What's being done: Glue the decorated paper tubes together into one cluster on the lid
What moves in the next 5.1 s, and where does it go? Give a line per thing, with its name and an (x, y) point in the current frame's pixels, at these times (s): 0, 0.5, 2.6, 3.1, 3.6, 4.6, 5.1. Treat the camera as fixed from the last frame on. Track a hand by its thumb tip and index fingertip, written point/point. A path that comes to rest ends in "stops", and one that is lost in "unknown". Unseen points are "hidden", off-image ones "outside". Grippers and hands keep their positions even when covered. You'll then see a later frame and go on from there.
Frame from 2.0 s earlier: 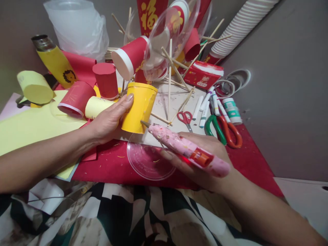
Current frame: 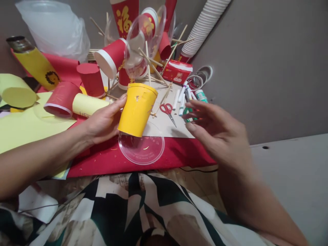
bright yellow paper tube: (137, 110) (157, 111) (147, 121) (144, 118) (145, 119) (141, 114) (134, 115)
left hand: (134, 92)/(145, 96) (129, 99)/(142, 110) (135, 124)/(138, 136) unknown
right hand: (186, 124)/(188, 103) (174, 109)/(173, 105) (143, 102)/(157, 110) (139, 100)/(152, 107) (137, 101)/(149, 106) (143, 129)/(130, 100) (141, 135)/(128, 120)

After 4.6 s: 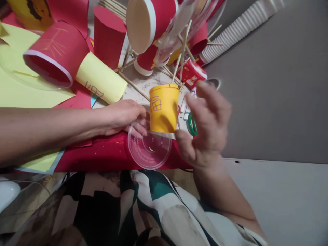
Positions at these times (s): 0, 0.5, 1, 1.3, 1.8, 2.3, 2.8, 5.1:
bright yellow paper tube: (164, 108) (161, 108) (166, 105) (168, 101) (176, 104) (177, 106) (176, 107) (165, 100)
clear round plastic lid: (150, 141) (148, 142) (150, 138) (155, 137) (167, 139) (161, 138) (160, 138) (164, 137)
left hand: (146, 118)/(152, 122) (146, 117)/(152, 122) (145, 115)/(153, 117) (152, 110)/(159, 112) (186, 113)/(162, 95) (177, 125)/(160, 95) (174, 127)/(159, 96) unknown
right hand: (178, 131)/(185, 89) (157, 132)/(156, 114) (196, 137)/(242, 100) (189, 122)/(181, 102) (181, 122)/(170, 98) (179, 126)/(165, 103) (177, 128)/(165, 106) (216, 140)/(223, 133)

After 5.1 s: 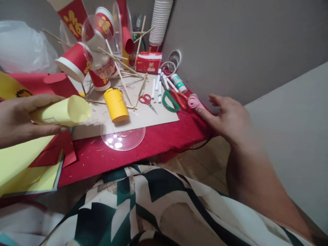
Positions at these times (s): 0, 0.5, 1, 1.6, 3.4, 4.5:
pink hot glue gun: (197, 105) (197, 105) (205, 88) (161, 105) (157, 99) (142, 131)
pale yellow paper tube with drawn character: hidden (85, 134) (99, 132) (94, 128) (115, 94) (85, 108)
right hand: (199, 109)/(207, 98) (197, 111)/(199, 112) (202, 98)/(203, 96) (153, 116)/(153, 125) (134, 110)/(131, 104) (124, 146)/(126, 144)

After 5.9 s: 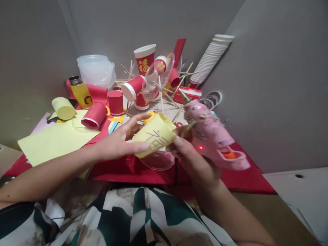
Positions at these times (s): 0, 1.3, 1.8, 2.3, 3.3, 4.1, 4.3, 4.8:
pink hot glue gun: (213, 133) (202, 125) (205, 134) (209, 143) (187, 127) (184, 128) stops
pale yellow paper tube with drawn character: (154, 135) (148, 136) (148, 138) (140, 120) (143, 114) stops
left hand: (152, 145)/(153, 116) (158, 150)/(151, 120) (155, 151)/(156, 129) (134, 123)/(145, 120) (143, 106)/(148, 112) (138, 102)/(144, 107) (136, 103)/(143, 107) (132, 101)/(140, 104)
right hand: (174, 136)/(174, 141) (163, 131)/(167, 134) unknown

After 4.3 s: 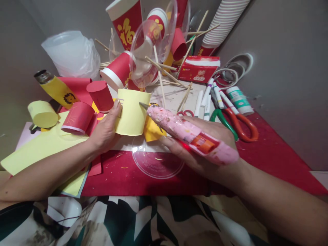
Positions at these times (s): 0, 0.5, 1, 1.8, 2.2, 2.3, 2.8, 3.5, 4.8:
pink hot glue gun: (192, 134) (190, 134) (187, 140) (195, 134) (193, 136) (192, 137) (183, 144) (179, 146) (179, 149)
left hand: (118, 100)/(133, 101) (113, 99)/(129, 98) (111, 94)/(132, 100) (115, 97)/(133, 102) (115, 97)/(134, 103) (115, 97)/(134, 103) (113, 93)/(133, 97) (114, 93)/(133, 97) (113, 102)/(132, 101)
right hand: (159, 139)/(158, 139) (159, 141)/(158, 137) (158, 143)/(159, 141) (160, 139)/(157, 131) (160, 140)/(153, 130) (160, 140)/(154, 133) (157, 146)/(150, 138) (154, 149)/(153, 144) (155, 151)/(151, 141)

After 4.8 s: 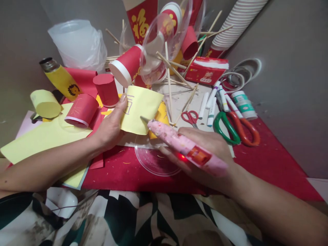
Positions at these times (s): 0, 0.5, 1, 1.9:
pink hot glue gun: (186, 146) (199, 134) (185, 146) (198, 138)
left hand: (121, 95)/(138, 96) (125, 92)/(142, 97) (124, 93)/(140, 93) (126, 95)/(142, 102)
right hand: (161, 147)/(157, 137) (170, 137)/(171, 137) (160, 147)/(168, 150) (166, 139)/(165, 140)

